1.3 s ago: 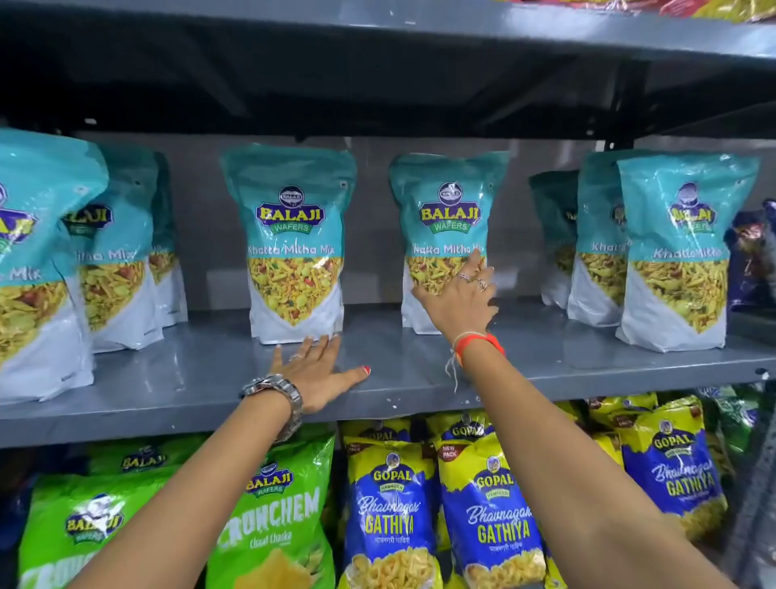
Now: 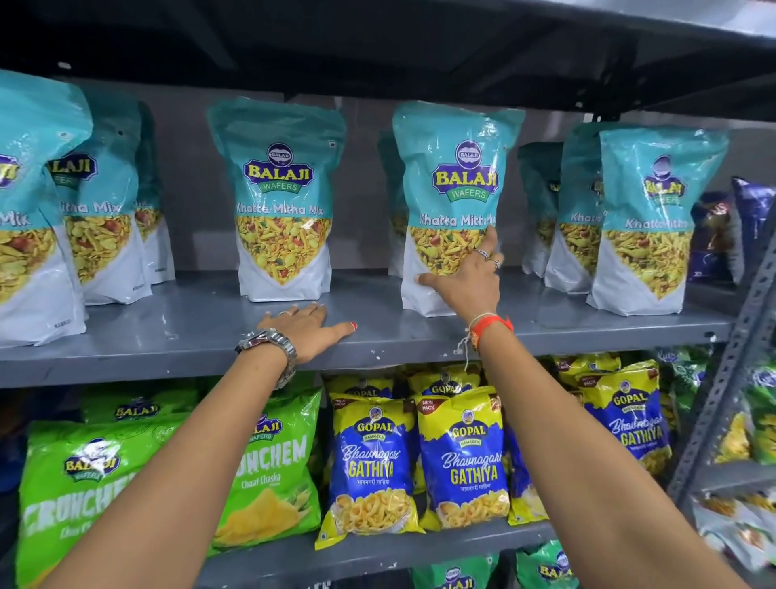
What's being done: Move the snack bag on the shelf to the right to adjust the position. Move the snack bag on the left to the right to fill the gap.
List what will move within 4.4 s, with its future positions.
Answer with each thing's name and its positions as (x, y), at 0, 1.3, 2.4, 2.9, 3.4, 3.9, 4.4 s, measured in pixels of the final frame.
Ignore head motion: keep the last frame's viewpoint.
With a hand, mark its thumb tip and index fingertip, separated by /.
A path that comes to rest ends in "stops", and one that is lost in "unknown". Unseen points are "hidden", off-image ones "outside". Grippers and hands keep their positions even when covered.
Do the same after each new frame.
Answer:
teal Balaji Khatta Mitha snack bag: (280, 200) (280, 200) (275, 200) (265, 204) (258, 207) stops
left hand: (353, 325)/(322, 304) (284, 329)/(255, 316) (196, 332)/(177, 309) (194, 331)/(173, 311) stops
right hand: (418, 274)/(487, 231) (372, 234)/(426, 179) (238, 260)/(318, 216) (229, 273)/(319, 225) (217, 291)/(321, 230) (205, 285)/(323, 234) (213, 284)/(320, 236)

